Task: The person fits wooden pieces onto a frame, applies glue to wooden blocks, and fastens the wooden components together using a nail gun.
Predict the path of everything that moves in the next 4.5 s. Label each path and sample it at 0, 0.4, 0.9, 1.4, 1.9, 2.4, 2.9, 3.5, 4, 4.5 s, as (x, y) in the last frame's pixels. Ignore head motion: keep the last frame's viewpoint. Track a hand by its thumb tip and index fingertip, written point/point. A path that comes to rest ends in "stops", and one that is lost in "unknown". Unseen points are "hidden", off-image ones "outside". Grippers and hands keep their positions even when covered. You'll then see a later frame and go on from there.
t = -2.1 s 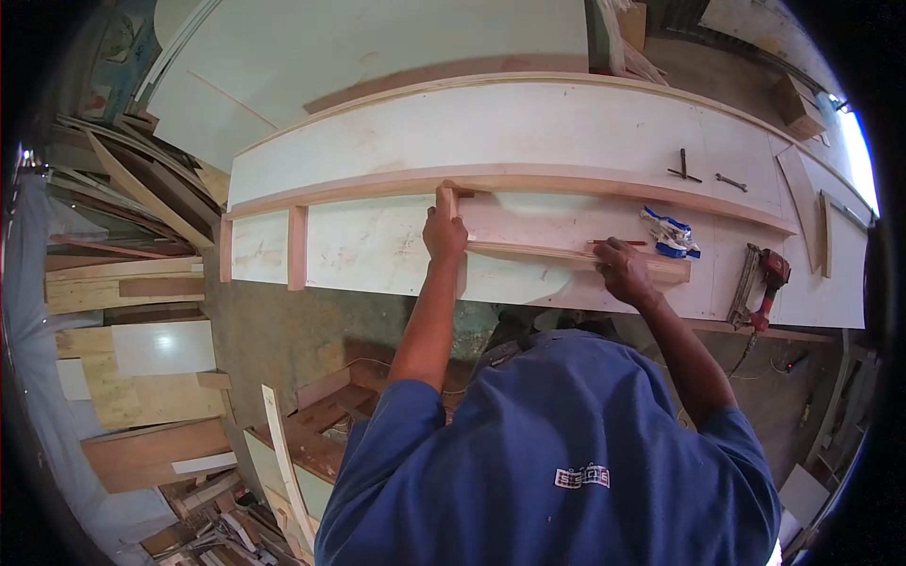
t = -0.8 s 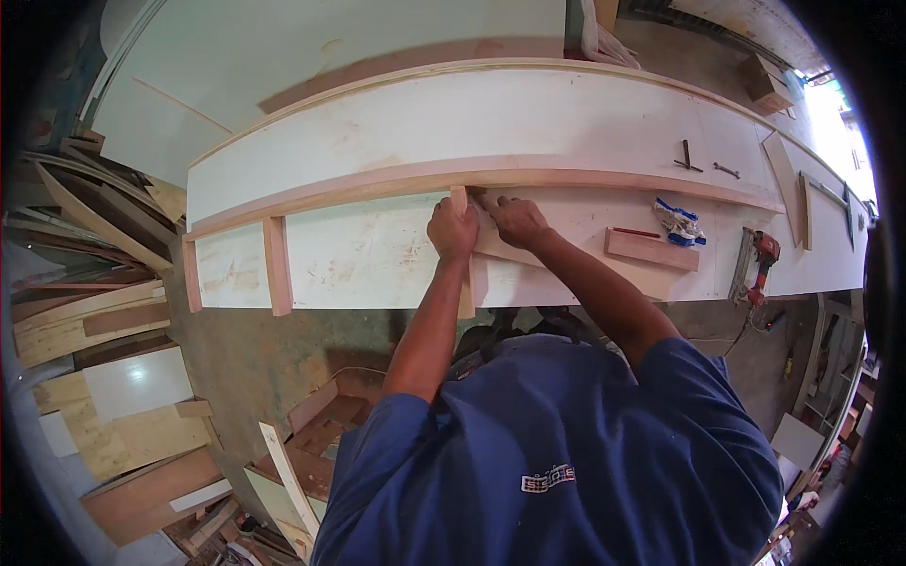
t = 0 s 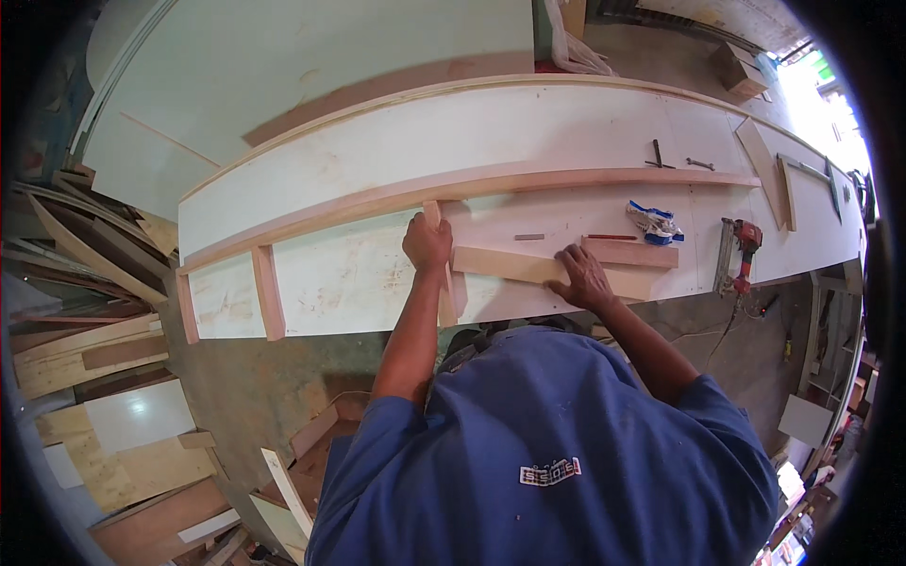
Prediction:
long pale plywood strip: (545, 270) (551, 277) (566, 233) (543, 217) (534, 204) (547, 197) (535, 199) (528, 196) stops
left hand: (444, 221)/(427, 222) (432, 225)/(417, 232) (427, 201)/(425, 227) (414, 222)/(408, 235) (390, 261)/(386, 271) (428, 237)/(401, 229) (433, 242)/(413, 227) (445, 248)/(424, 239) stops
right hand: (555, 278)/(557, 254) (565, 295)/(563, 267) (590, 276)/(599, 241) (567, 223)/(554, 208) (542, 211)/(527, 201) (559, 202)/(565, 188) (549, 205)/(551, 195) stops

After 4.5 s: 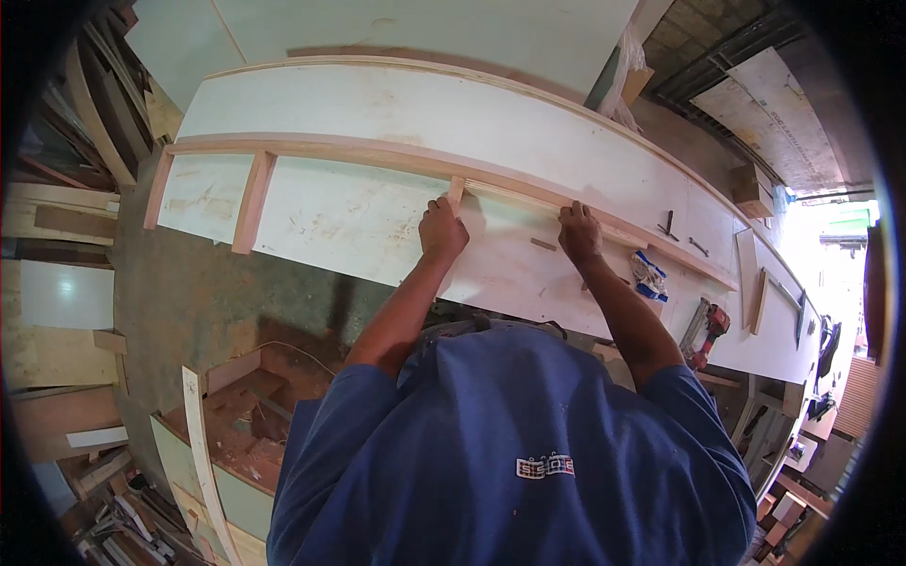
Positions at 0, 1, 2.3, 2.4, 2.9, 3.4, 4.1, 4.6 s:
long pale plywood strip: (548, 207) (550, 206) (545, 205) (551, 209) (545, 203) (553, 211) (576, 217) (574, 217)
left hand: (458, 222)/(444, 203) (467, 211)/(451, 192) (469, 177)/(461, 189) (470, 175)/(462, 188) (466, 180)/(455, 190) (464, 169)/(457, 189) (539, 232)/(536, 196) (582, 231)/(595, 203)
right hand: (567, 224)/(567, 217) (565, 218)/(570, 215) (565, 219)/(571, 217) (564, 219)/(570, 218) (563, 220)/(567, 216) (560, 220)/(567, 215) (621, 270)/(635, 258) (651, 350)/(656, 342)

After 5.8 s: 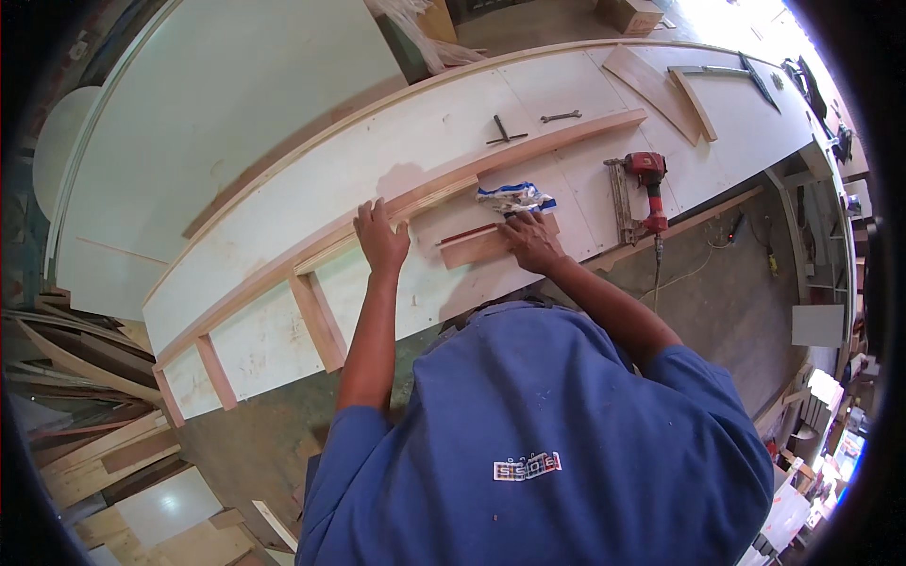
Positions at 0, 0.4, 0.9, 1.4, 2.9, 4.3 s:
short wooden block: (495, 243) (550, 227) (487, 239) (445, 299) (422, 263) (432, 262)
blue and white glue pouch: (515, 200) (515, 200) (517, 198) (525, 201) (529, 203) (540, 213)
left hand: (404, 224)/(383, 199) (484, 223)/(469, 213) (497, 207)/(472, 216) (464, 280)/(440, 292) (465, 246)/(434, 223) (474, 251)/(446, 225)
right hand: (514, 247)/(502, 227) (570, 262)/(573, 231) (519, 208)/(515, 182) (514, 200)/(510, 189) (490, 207)/(493, 198) (505, 219)/(496, 207)

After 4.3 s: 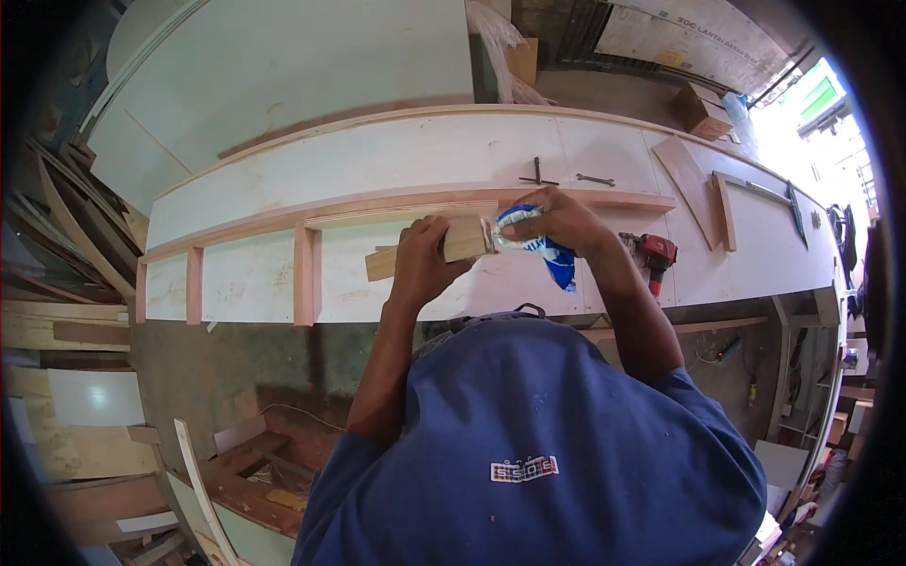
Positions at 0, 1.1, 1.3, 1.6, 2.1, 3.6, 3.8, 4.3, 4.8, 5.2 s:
short wooden block: (429, 250) (470, 231) (443, 253) (483, 257) (538, 253) (501, 259) (494, 255) (500, 259) stops
blue and white glue pouch: (539, 242) (578, 237) (646, 236) (692, 232) (698, 246) stops
left hand: (471, 261)/(456, 227) (496, 248)/(472, 226) (465, 219)/(448, 227) (496, 211)/(484, 227) (545, 212)/(532, 233) (496, 234)/(481, 192) (492, 236)/(477, 193) (501, 233)/(481, 193) stops
right hand: (508, 239)/(505, 228) (558, 223)/(555, 220) (634, 207)/(641, 204) (683, 229)/(692, 224) (530, 282)/(541, 258) (495, 274)/(508, 265) (486, 272)/(505, 261) (490, 272)/(511, 249) stops

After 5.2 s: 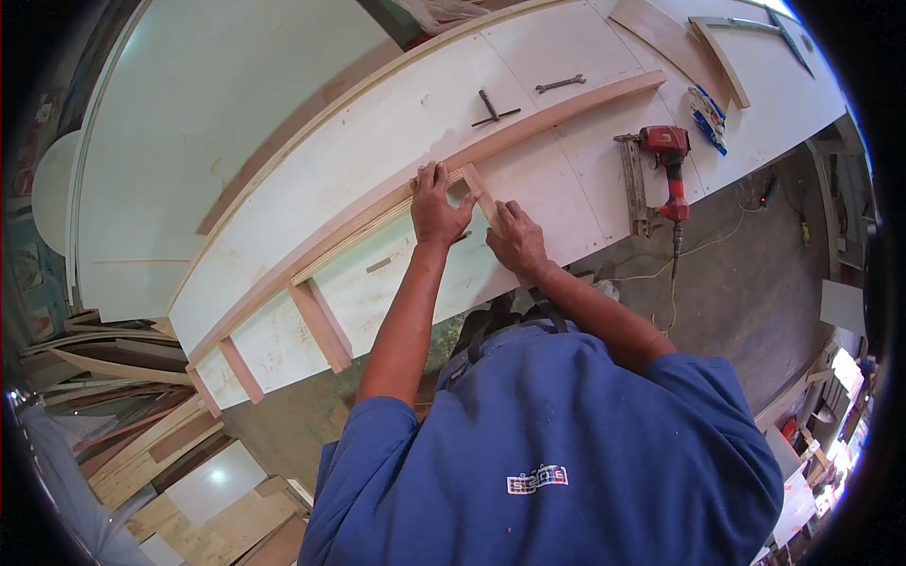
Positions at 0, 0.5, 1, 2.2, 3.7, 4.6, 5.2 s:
small gray strip of nails: (378, 265) (378, 265) (378, 265) (380, 260) (534, 173) (486, 163) (489, 167)
left hand: (478, 194)/(441, 165) (477, 191)/(441, 163) (478, 184)/(445, 160) (379, 271)/(374, 269) (508, 208)/(469, 215) (497, 208)/(478, 215) (481, 193)/(437, 176)
right hand: (491, 234)/(499, 204) (488, 232)/(497, 202) (484, 229)/(500, 197) (509, 225)/(520, 200) (536, 165)/(535, 166) (492, 169)/(499, 159) (503, 182)/(502, 164)

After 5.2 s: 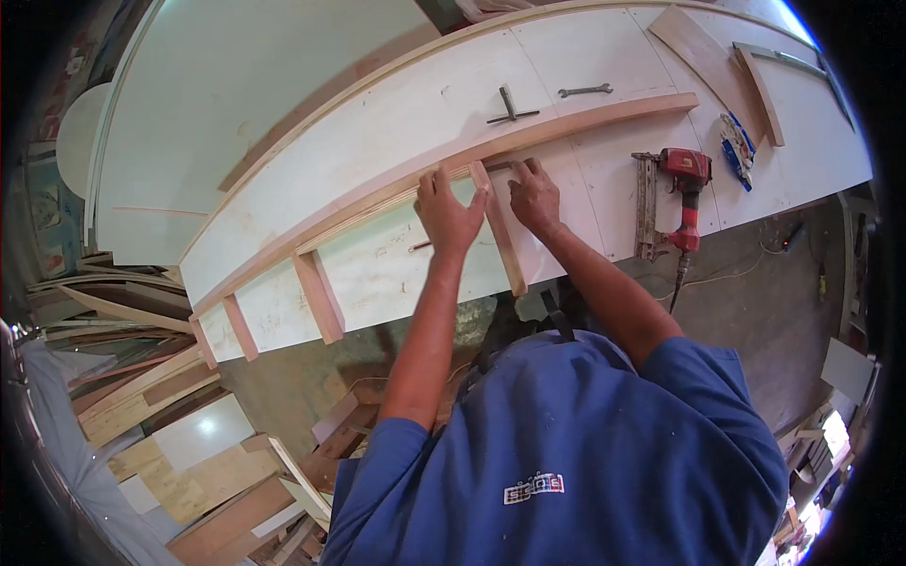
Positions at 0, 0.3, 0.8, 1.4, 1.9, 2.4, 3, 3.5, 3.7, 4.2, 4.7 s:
left hand: (486, 191)/(444, 168) (490, 191)/(446, 148) (493, 190)/(453, 149) (491, 190)/(454, 150) (489, 188)/(454, 151) (491, 185)/(456, 148) (494, 187)/(458, 149) (481, 176)/(453, 151) (452, 130)/(447, 151) (451, 126)/(442, 147) (465, 133)/(452, 158)
right hand: (512, 182)/(514, 164) (501, 173)/(498, 165) (499, 168)/(499, 162) (494, 235)/(502, 198) (493, 218)/(498, 183) (502, 194)/(481, 161) (514, 185)/(489, 157) (492, 238)/(504, 200) stops

